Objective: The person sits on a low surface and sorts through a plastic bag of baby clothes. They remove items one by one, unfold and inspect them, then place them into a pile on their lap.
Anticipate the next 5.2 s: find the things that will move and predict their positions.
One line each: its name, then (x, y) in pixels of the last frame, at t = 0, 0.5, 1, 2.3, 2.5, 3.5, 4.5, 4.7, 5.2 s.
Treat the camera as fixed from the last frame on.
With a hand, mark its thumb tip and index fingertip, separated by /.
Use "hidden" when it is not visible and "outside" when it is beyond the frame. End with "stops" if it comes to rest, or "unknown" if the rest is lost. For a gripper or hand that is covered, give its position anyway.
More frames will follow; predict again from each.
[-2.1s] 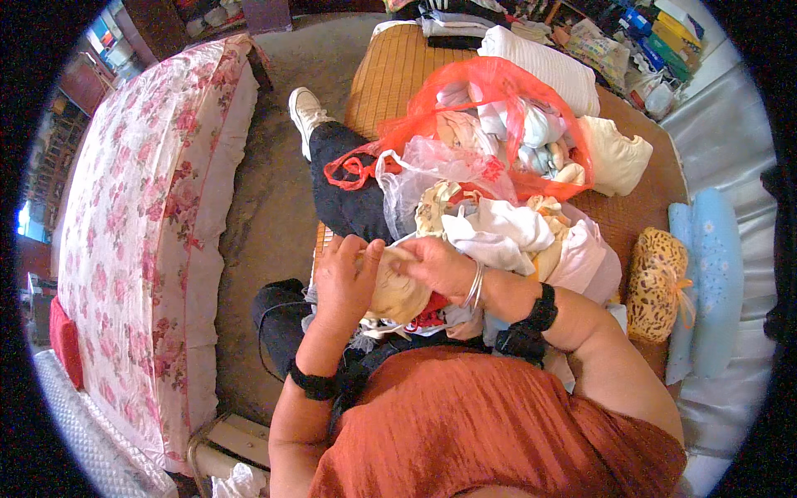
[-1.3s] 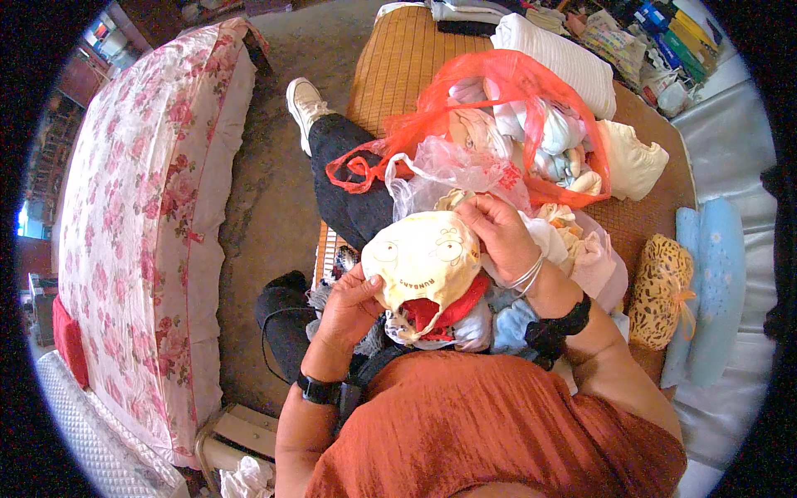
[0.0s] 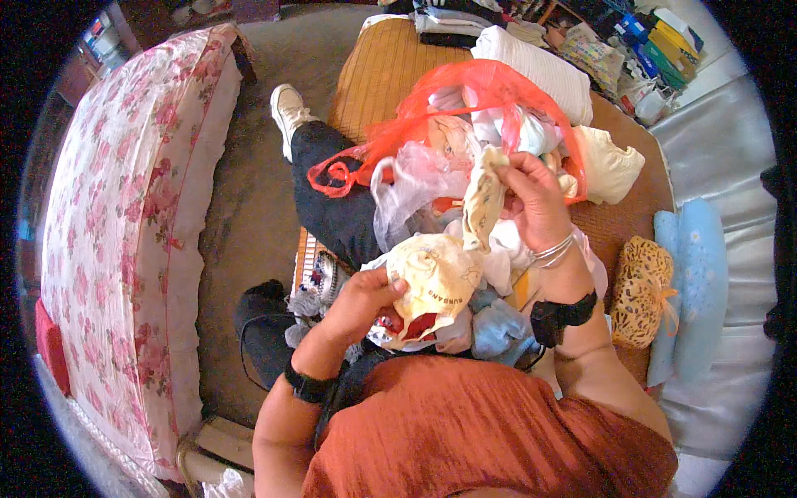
yellow baby bonnet with lettering: (435, 276) (437, 285) (470, 298) (442, 350) stops
cream baby hat with colorful print: (483, 199) (505, 206) (511, 209) (411, 258) (411, 258) (437, 223) (409, 239) (405, 262) (409, 244)
left hand: (404, 285)/(413, 285) (405, 273)/(415, 268) (432, 270)/(421, 260) (317, 240)/(331, 243) (321, 239)/(336, 243) (395, 244)/(412, 228) (376, 232)/(401, 220) (370, 235)/(399, 226) (328, 242)/(380, 216)
right hand: (504, 169)/(501, 168) (526, 173)/(519, 160) (513, 177)/(483, 177) (473, 210)/(451, 213) (471, 208)/(449, 211) (537, 198)/(447, 184) (489, 216)/(467, 185) (454, 236)/(455, 183) (432, 257)/(426, 223)

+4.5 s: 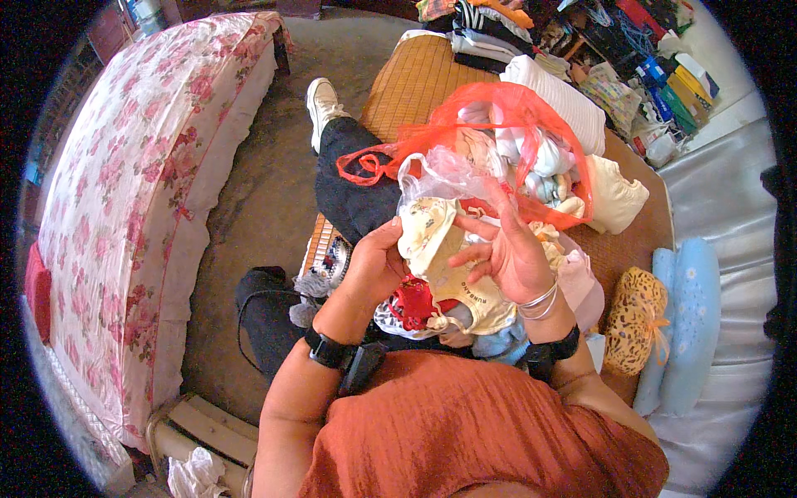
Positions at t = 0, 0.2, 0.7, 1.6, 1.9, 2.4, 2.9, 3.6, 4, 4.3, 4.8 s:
cream baby hat with colorful print: (427, 233) (421, 253) (429, 234) (426, 247) (447, 238) (399, 244) (357, 251) (370, 272) (403, 250) (424, 251) (445, 259)
left hand: (400, 218)/(423, 213) (395, 219)/(422, 216) (359, 215)/(408, 203) (417, 235)/(424, 241) (394, 251)/(391, 241) (348, 221)/(366, 227) (308, 225)/(349, 214) (326, 248)/(370, 235) (333, 240)/(361, 236) (341, 237)/(354, 248) (390, 235)/(402, 242)
right hand: (509, 210)/(489, 186) (474, 227)/(479, 183) (451, 246)/(449, 215) (452, 250)/(444, 219) (500, 215)/(490, 204) (447, 271)/(448, 259) (419, 277)/(419, 266) (423, 236)/(390, 241) (478, 207)/(451, 207) (502, 215)/(474, 207) (492, 233)/(485, 225)

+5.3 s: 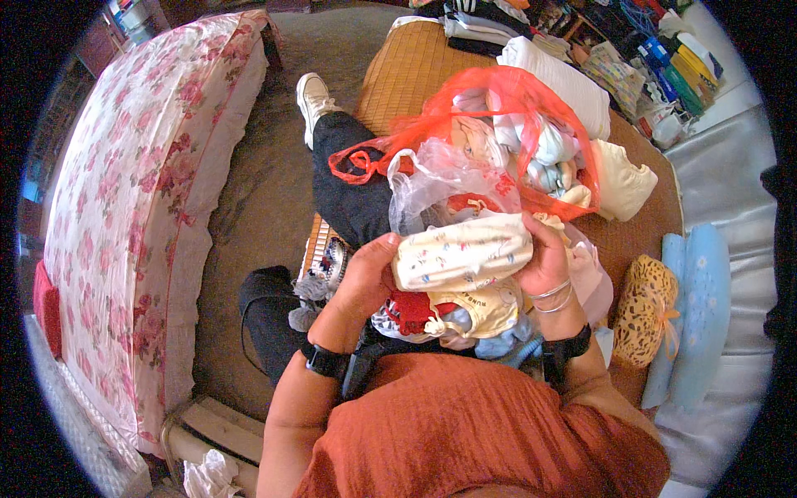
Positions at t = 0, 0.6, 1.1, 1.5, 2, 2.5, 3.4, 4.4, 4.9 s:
cream baby hat with colorful print: (462, 253) (501, 253) (463, 225) hidden hidden hidden hidden hidden hidden
cream baby garment with long ties: hidden hidden hidden hidden (469, 226) (472, 225) (481, 224) (454, 228) (409, 236)
translucent white plastic bag: (446, 179) (446, 179) (461, 173) (470, 173) (462, 178) (454, 166) stops
left hand: (395, 235)/(419, 242) (464, 258)/(462, 244) (483, 296)/(478, 279) (461, 248)/(456, 246) (441, 241)/(440, 236) (432, 235)/(430, 236) (450, 210)/(470, 213) (420, 259)/(426, 236) (360, 276)/(368, 253)
right hand: (529, 218)/(513, 202) (527, 232)/(525, 227) (464, 188)/(461, 173) (464, 204)/(457, 187) (488, 205)/(485, 198) (455, 229)/(448, 216) (507, 193)/(495, 202) (499, 191)/(474, 187) (459, 215)/(445, 194)

